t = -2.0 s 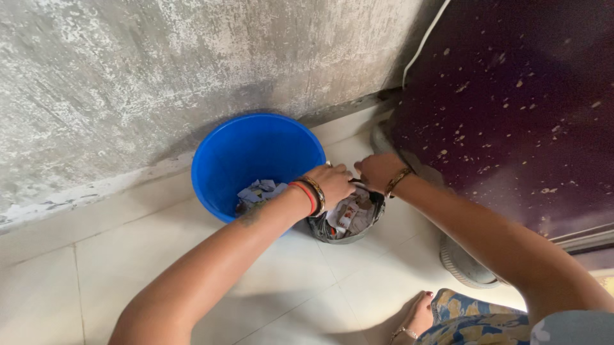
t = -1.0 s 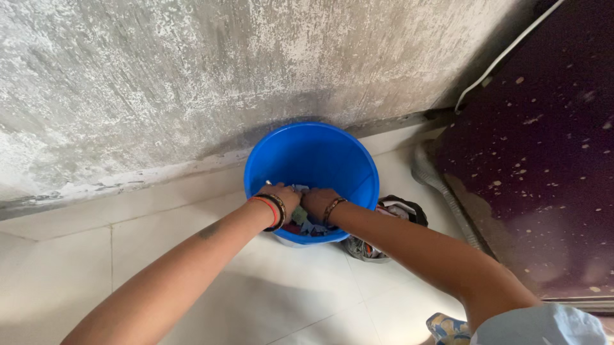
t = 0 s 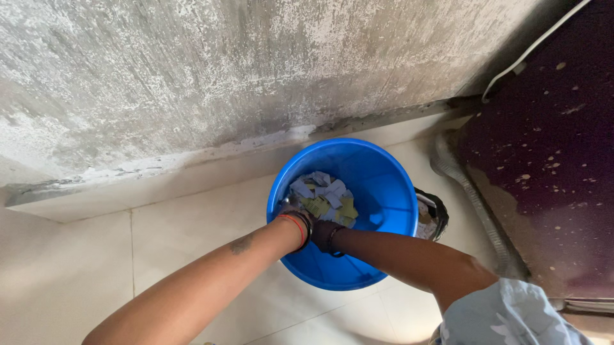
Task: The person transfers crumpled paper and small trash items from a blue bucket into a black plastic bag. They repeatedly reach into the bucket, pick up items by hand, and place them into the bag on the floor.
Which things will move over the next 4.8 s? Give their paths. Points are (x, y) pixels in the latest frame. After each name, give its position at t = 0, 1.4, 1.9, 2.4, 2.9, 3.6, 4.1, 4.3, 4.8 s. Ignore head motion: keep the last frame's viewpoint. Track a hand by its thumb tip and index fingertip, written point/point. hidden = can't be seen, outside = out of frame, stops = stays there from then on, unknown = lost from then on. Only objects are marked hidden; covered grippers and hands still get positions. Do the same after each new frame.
blue plastic bucket: (342, 213) (331, 181) stops
handful of crumpled paper scraps: hidden (326, 181) (415, 179) (411, 199) (414, 201) (401, 203) hidden hidden hidden
left hand: (301, 237)/(304, 223) (309, 196)/(311, 187) (391, 196)/(400, 174) (424, 223)/(420, 193) (406, 231)/(415, 209) (406, 229)/(401, 207) (415, 202)/(421, 175) (366, 185)/(361, 158) (312, 194)/(312, 182)
right hand: (319, 242)/(311, 237) (332, 180)/(319, 175) (419, 187)/(407, 173) (419, 197)/(419, 193) (418, 215)/(433, 202) (402, 216)/(402, 206) (421, 185)/(422, 165) (358, 162)/(357, 150) (310, 186)/(311, 179)

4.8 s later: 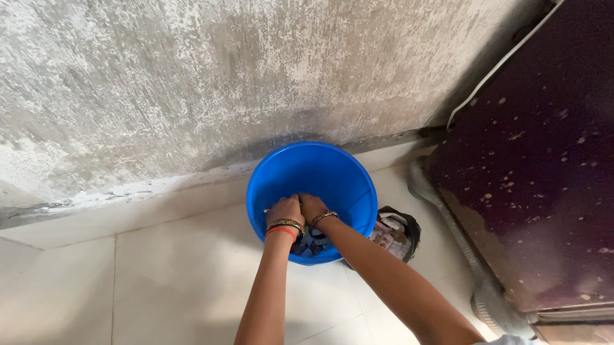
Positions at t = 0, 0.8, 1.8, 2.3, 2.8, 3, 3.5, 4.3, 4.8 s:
blue plastic bucket: (312, 202) (326, 226) (320, 212) (317, 197) stops
red and white wrapper with scraps: hidden hidden hidden (310, 189) (314, 186) (316, 187) (378, 200) (380, 224) (384, 226)
left hand: (296, 212)/(296, 201) (305, 230)/(304, 225) (304, 222)/(303, 212) (305, 203)/(298, 190) (295, 190)/(302, 182) (300, 190)/(309, 182) (374, 209)/(373, 191) (381, 258)/(372, 222) (380, 247)/(387, 220)
right hand: (295, 207)/(295, 200) (281, 242)/(282, 236) (309, 230)/(301, 219) (312, 190)/(310, 178) (325, 189)/(323, 173) (323, 193)/(322, 176) (388, 209)/(384, 194) (383, 228)/(387, 216) (390, 225)/(388, 214)

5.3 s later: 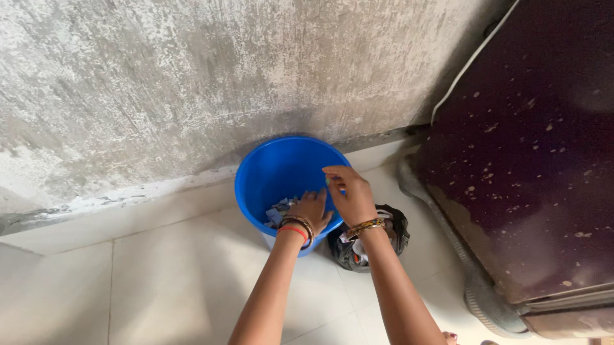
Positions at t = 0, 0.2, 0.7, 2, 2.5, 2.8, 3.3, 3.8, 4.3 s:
blue plastic bucket: (293, 194) (301, 200) (308, 234) (301, 239) (288, 191) stops
bunch of brown and white paper scraps: hidden hidden hidden (283, 215) (283, 194) (282, 189) (302, 186) (318, 189) (296, 188)
left hand: (331, 212)/(324, 183) (335, 233)/(333, 226) (332, 265)/(334, 255) (271, 228)/(277, 220) (271, 200)/(272, 188) (271, 193)/(269, 180) (293, 189)/(290, 184) (305, 184)/(311, 187) (290, 194)/(285, 182)
right hand: (332, 181)/(326, 167) (311, 188)/(305, 178) (299, 227)/(292, 216) (283, 218)/(283, 213) (283, 197)/(279, 186) (285, 194)/(282, 180) (315, 184)/(314, 170) (326, 186)/(328, 174) (316, 191)/(315, 175)

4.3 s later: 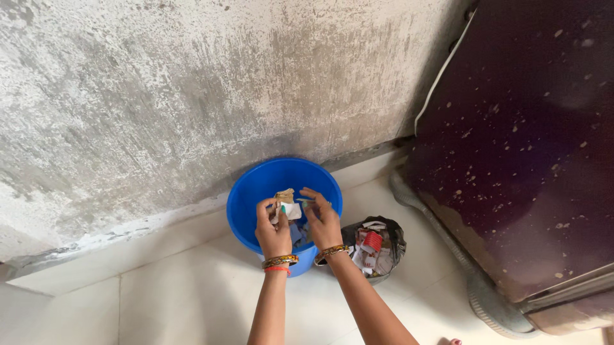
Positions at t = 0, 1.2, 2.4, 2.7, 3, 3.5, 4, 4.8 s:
blue plastic bucket: (284, 213) (284, 213) (284, 213) (284, 213) (284, 213) (284, 213) (284, 213) (300, 228)
bunch of brown and white paper scraps: (287, 205) (370, 233) (363, 240) (363, 242) hidden hidden hidden hidden
left hand: (282, 211)/(276, 201) (367, 233)/(365, 226) (373, 257)/(376, 240) (373, 258)/(375, 239) (379, 251)/(378, 240) (366, 216)/(366, 212) (291, 232)/(293, 219) (278, 247)/(270, 229)
right hand: (306, 207)/(304, 192) (380, 238)/(379, 231) (388, 241)/(380, 234) (388, 242)/(382, 236) (386, 241)/(385, 232) (369, 210)/(366, 204) (298, 233)/(297, 216) (308, 247)/(302, 235)

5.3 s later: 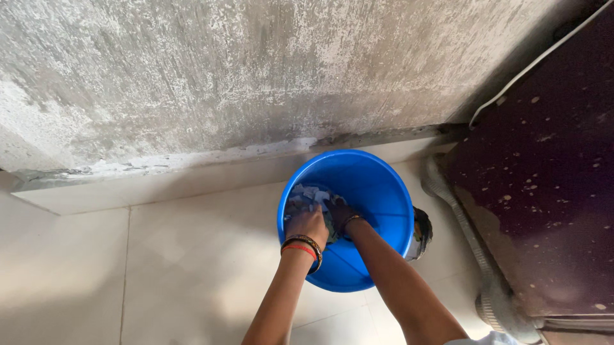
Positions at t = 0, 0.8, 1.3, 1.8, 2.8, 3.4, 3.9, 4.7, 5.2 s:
blue plastic bucket: (345, 220) (344, 225) (347, 231) (346, 228) (348, 187) stops
yellow printed paper with white scraps: hidden hidden hidden hidden (341, 187) (365, 173) (425, 184) (392, 214) (395, 208)
left hand: (317, 223)/(316, 205) (319, 229)/(318, 212) (321, 229)/(322, 210) (321, 229)/(321, 211) (324, 204)/(321, 179) (350, 196)/(350, 171) (404, 209)/(409, 187) (377, 232)/(383, 210) (375, 236)/(379, 206)
right hand: (334, 220)/(322, 198) (334, 217)/(326, 209) (322, 224)/(314, 213) (320, 222)/(314, 210) (347, 195)/(336, 188) (372, 186)/(354, 177) (438, 197)/(415, 192) (384, 233)/(389, 216) (377, 227)/(391, 203)

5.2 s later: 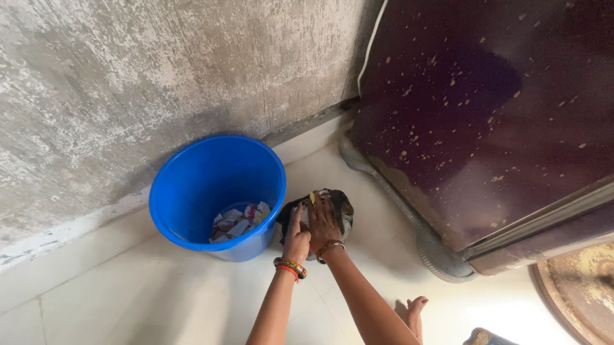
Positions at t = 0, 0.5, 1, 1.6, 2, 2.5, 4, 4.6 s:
blue plastic bucket: (218, 196) (218, 196) (218, 196) (218, 196) (218, 196) (251, 233) (234, 226) (220, 210)
yellow printed paper with white scraps: (312, 202) (308, 205) (314, 208) (315, 211) stops
white paper strip with scraps: hidden hidden hidden hidden hidden hidden (234, 213) (218, 191)
left hand: (305, 234)/(300, 204) (307, 238)/(306, 209) (302, 237)/(300, 210) (282, 206)/(281, 181) (232, 218)/(225, 196) (230, 223)/(211, 200) (222, 212)/(217, 200) (206, 210)/(202, 190)
right hand: (303, 225)/(310, 198) (305, 236)/(301, 210) (308, 229)/(309, 209) (285, 208)/(286, 180) (246, 243)/(252, 235) (276, 266)/(282, 251) (234, 232)/(234, 217) (217, 214)/(220, 176)

